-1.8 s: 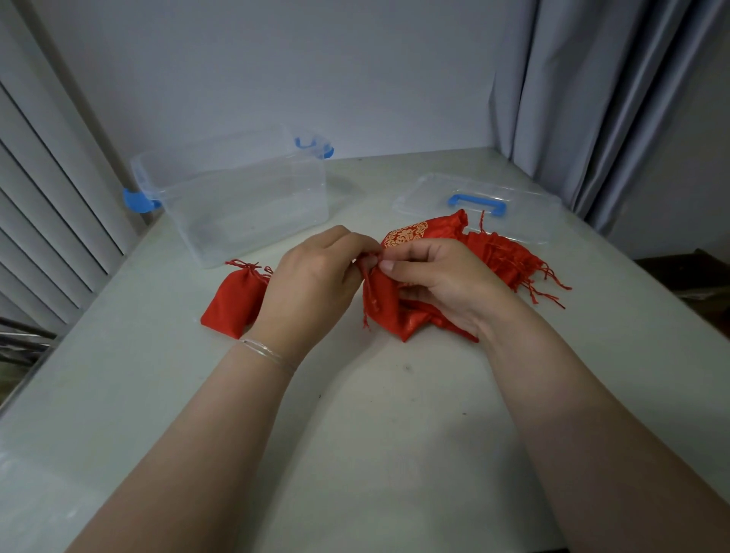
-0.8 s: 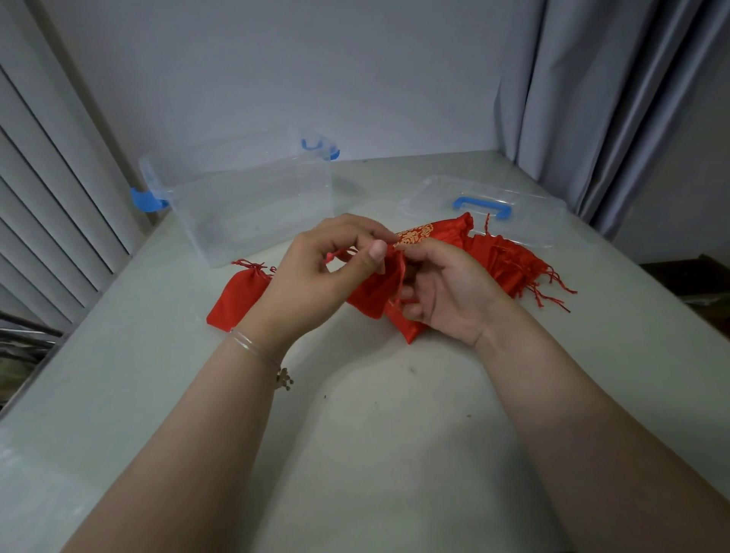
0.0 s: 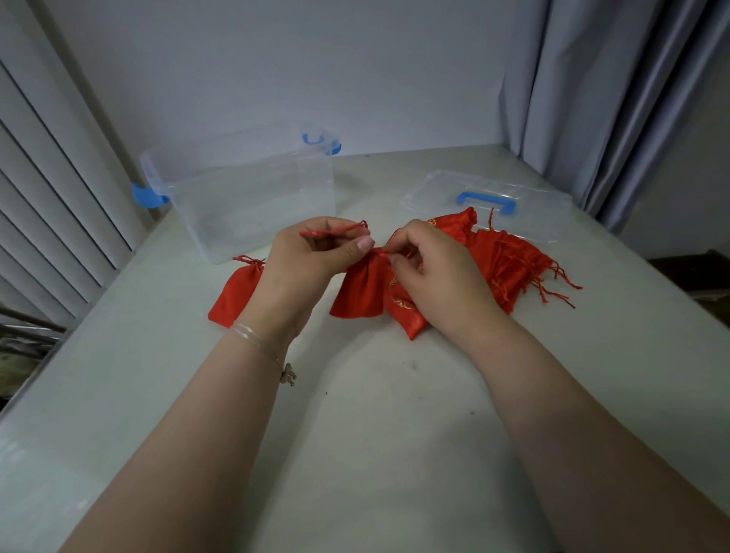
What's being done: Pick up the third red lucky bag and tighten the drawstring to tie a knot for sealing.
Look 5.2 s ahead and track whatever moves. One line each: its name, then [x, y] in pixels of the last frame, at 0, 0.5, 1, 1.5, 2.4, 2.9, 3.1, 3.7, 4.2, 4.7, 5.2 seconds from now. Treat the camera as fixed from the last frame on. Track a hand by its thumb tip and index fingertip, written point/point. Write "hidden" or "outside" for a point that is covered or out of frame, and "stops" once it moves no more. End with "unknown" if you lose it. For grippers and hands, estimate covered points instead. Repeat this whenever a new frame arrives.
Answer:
small plain red drawstring bag: [360, 287] [384, 309] [398, 299] [382, 306] [376, 283] [391, 285] [394, 280] [391, 299] [379, 303] [381, 292] [317, 282]
left hand: [368, 244]/[365, 232] [381, 284]/[379, 270] [375, 257]/[381, 255] [379, 254]/[382, 256] [359, 253]/[363, 252] [365, 261]/[376, 243] [366, 262]/[375, 255] [378, 257]/[383, 252] [371, 248]/[374, 251] [365, 236]/[370, 244] [296, 229]/[304, 227]
right hand: [393, 256]/[386, 251] [374, 264]/[370, 249] [379, 256]/[371, 243] [384, 248]/[374, 249] [393, 223]/[384, 262] [372, 253]/[381, 261] [368, 257]/[380, 263] [387, 261]/[378, 254] [390, 263]/[388, 269] [386, 256]/[384, 264] [418, 235]/[425, 227]

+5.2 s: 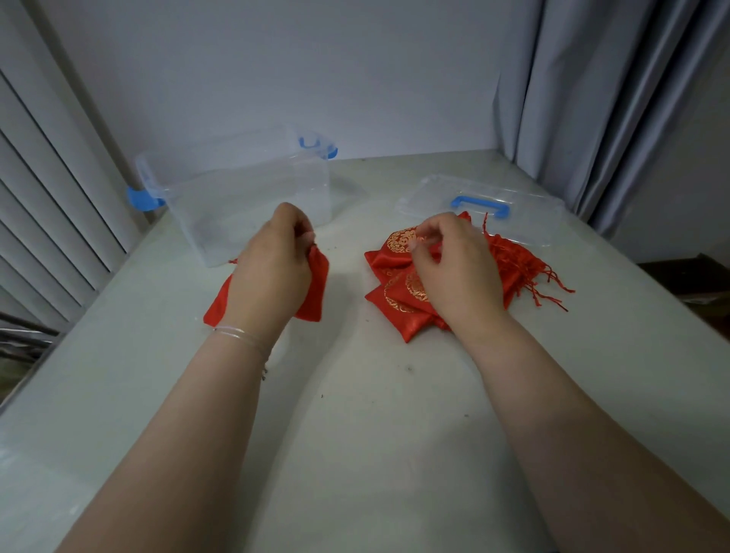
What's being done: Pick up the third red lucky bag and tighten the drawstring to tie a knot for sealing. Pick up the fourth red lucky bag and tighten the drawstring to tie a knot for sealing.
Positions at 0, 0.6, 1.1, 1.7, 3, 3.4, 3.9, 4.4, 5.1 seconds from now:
small plain red drawstring bag: [313, 285] [288, 287] [259, 289] stops
red satin bag with gold emblem: [406, 243] [423, 240] [376, 262] [382, 300] [385, 296] [382, 303] [373, 323] [371, 337] [369, 344]
left hand: [292, 232]/[299, 231] [270, 250]/[269, 240] [337, 219]/[362, 246] [340, 228]/[362, 239] [301, 214]/[323, 242] [365, 225]/[380, 242] [381, 270]/[376, 246] [375, 290]/[377, 268] [388, 303]/[374, 279]
right hand: [412, 238]/[420, 231] [448, 238]/[465, 245] [412, 225]/[413, 216] [395, 251]/[388, 241] [392, 225]/[410, 244] [365, 256]/[368, 251] [391, 233]/[377, 243] [375, 254]/[363, 267] [394, 238]/[377, 250]

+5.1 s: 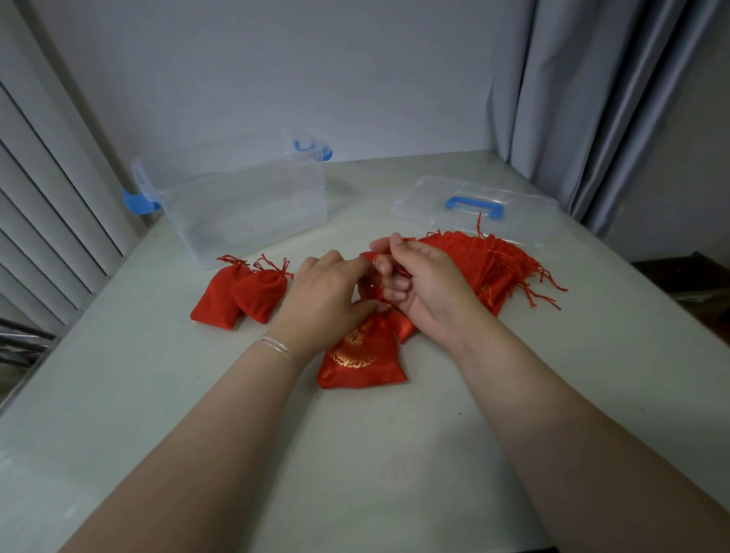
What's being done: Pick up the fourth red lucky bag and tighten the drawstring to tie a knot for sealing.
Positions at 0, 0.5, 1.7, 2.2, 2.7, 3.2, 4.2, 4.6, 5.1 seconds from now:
red satin bag with gold emblem: [364, 344] [369, 331] [394, 340] [397, 335] [368, 336] [363, 329] [349, 322] [352, 327] [352, 321]
left hand: [382, 303]/[368, 279] [360, 270]/[371, 262] [368, 288]/[375, 284] [380, 284]/[375, 272] [377, 265]/[379, 258] [363, 260]/[372, 255] [371, 267]/[366, 261] [370, 273]/[366, 266] [377, 265]/[374, 266]
right hand: [388, 239]/[371, 251] [390, 243]/[377, 257] [378, 252]/[376, 290] [404, 220]/[389, 249] [389, 275]/[375, 262] [390, 269]/[388, 271] [375, 268]/[376, 265] [366, 274]/[363, 273] [379, 250]/[379, 251]

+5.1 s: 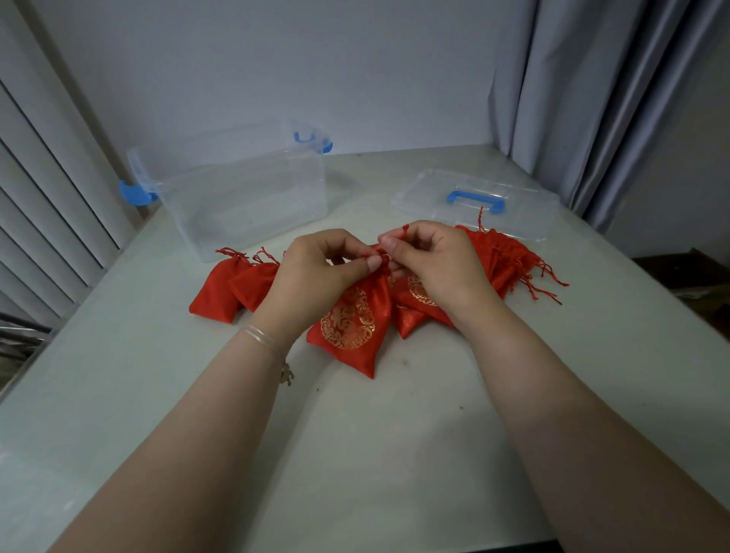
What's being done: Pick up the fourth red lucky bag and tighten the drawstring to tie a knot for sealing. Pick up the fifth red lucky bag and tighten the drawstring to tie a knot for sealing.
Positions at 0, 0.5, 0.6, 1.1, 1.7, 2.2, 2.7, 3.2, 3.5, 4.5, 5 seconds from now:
red satin bag with gold emblem: [354, 315] [357, 294] [360, 294] [367, 309] [372, 317] [365, 317] [362, 312] [363, 298] [346, 295] [251, 274] [251, 274]
red satin bag with gold emblem: [420, 293] [420, 293] [420, 293] [420, 293] [420, 293] [420, 293] [420, 293] [420, 293] [420, 293] [439, 282] [376, 299]
left hand: [379, 258]/[376, 260] [354, 246]/[353, 240] [356, 249]/[352, 244] [372, 252]/[374, 243] [371, 255]/[381, 251] [354, 251]/[373, 246] [370, 243]/[366, 249] [362, 243]/[360, 248] [338, 223]/[338, 213] [349, 250]/[354, 250] [382, 238]/[374, 259]
right hand: [381, 243]/[381, 244] [366, 252]/[373, 257] [375, 244]/[376, 255] [381, 238]/[381, 262] [383, 228]/[396, 262] [386, 257]/[378, 256] [386, 243]/[384, 255] [392, 242]/[392, 255] [397, 225]/[399, 228] [462, 242]/[478, 239] [379, 230]/[390, 224]

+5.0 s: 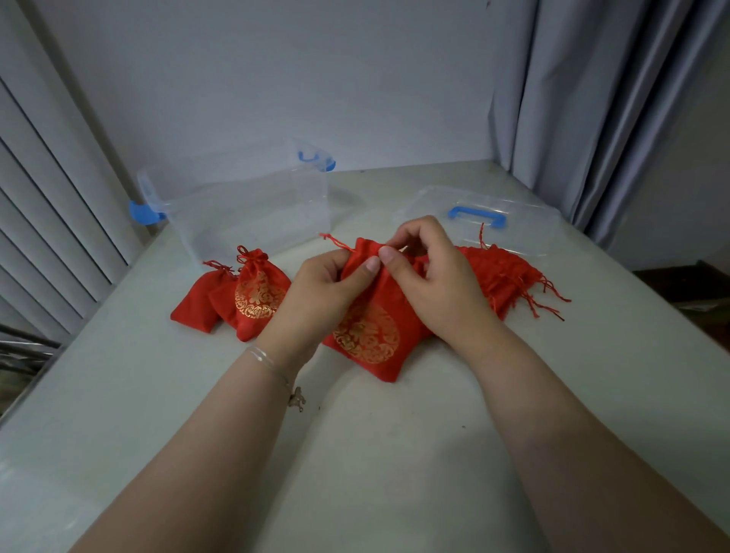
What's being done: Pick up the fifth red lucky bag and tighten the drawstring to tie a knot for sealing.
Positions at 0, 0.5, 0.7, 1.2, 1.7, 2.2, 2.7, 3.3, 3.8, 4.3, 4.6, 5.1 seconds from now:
red satin bag with gold emblem: [376, 318] [365, 317] [365, 313] [372, 312] [362, 332] [363, 337] [363, 329] [364, 324] [373, 333] [361, 336] [376, 324] [369, 328]
left hand: [383, 256]/[375, 277] [312, 243]/[343, 260] [299, 248]/[323, 275] [306, 228]/[327, 261] [369, 266]/[367, 276] [371, 278]/[374, 276] [362, 266]/[362, 266] [352, 266]/[352, 262] [365, 287]/[370, 277] [367, 269]/[371, 267] [362, 268]/[376, 264] [376, 262]/[375, 262]
right hand: [379, 249]/[390, 243] [394, 248]/[395, 252] [401, 254]/[406, 256] [414, 257]/[424, 278] [395, 263]/[404, 278] [393, 258]/[372, 252] [383, 260]/[395, 273] [396, 246]/[403, 262] [386, 258]/[374, 258] [381, 274]/[373, 277] [392, 258]/[392, 268] [391, 268]/[392, 278]

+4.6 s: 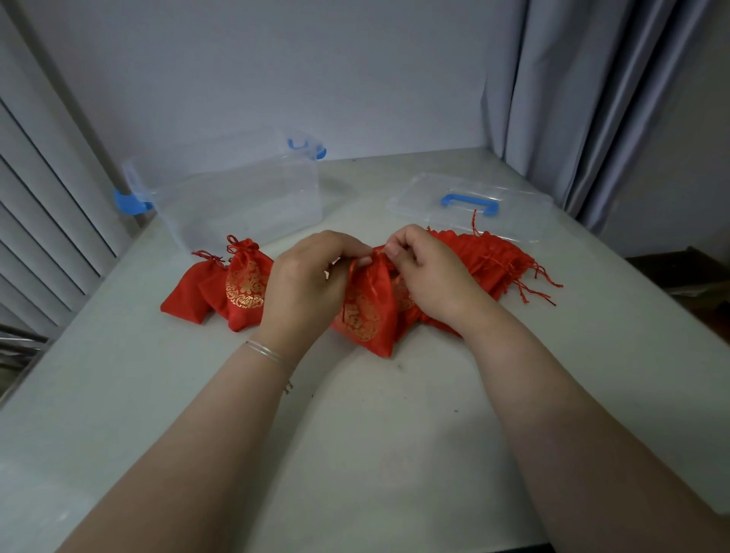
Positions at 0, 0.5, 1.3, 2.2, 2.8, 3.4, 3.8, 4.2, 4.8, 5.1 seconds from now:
red satin bag with gold emblem: [367, 310] [361, 315] [354, 328] [359, 319] [367, 316] [373, 331] [370, 332] [363, 330] [359, 330] [367, 314]
left hand: [353, 255]/[367, 250] [367, 249]/[366, 248] [367, 290]/[369, 283] [364, 261]/[363, 262] [366, 263]/[366, 258] [360, 268]/[366, 265] [358, 265]/[360, 260] [367, 263]/[371, 258] [366, 257]/[368, 249] [360, 256]/[364, 246]
right hand: [383, 245]/[384, 255] [383, 255]/[384, 264] [358, 266]/[367, 269] [367, 251]/[380, 268] [370, 254]/[367, 275] [363, 259]/[370, 265] [364, 252]/[373, 272] [379, 261]/[369, 264] [375, 256]/[373, 264] [392, 254]/[388, 261]

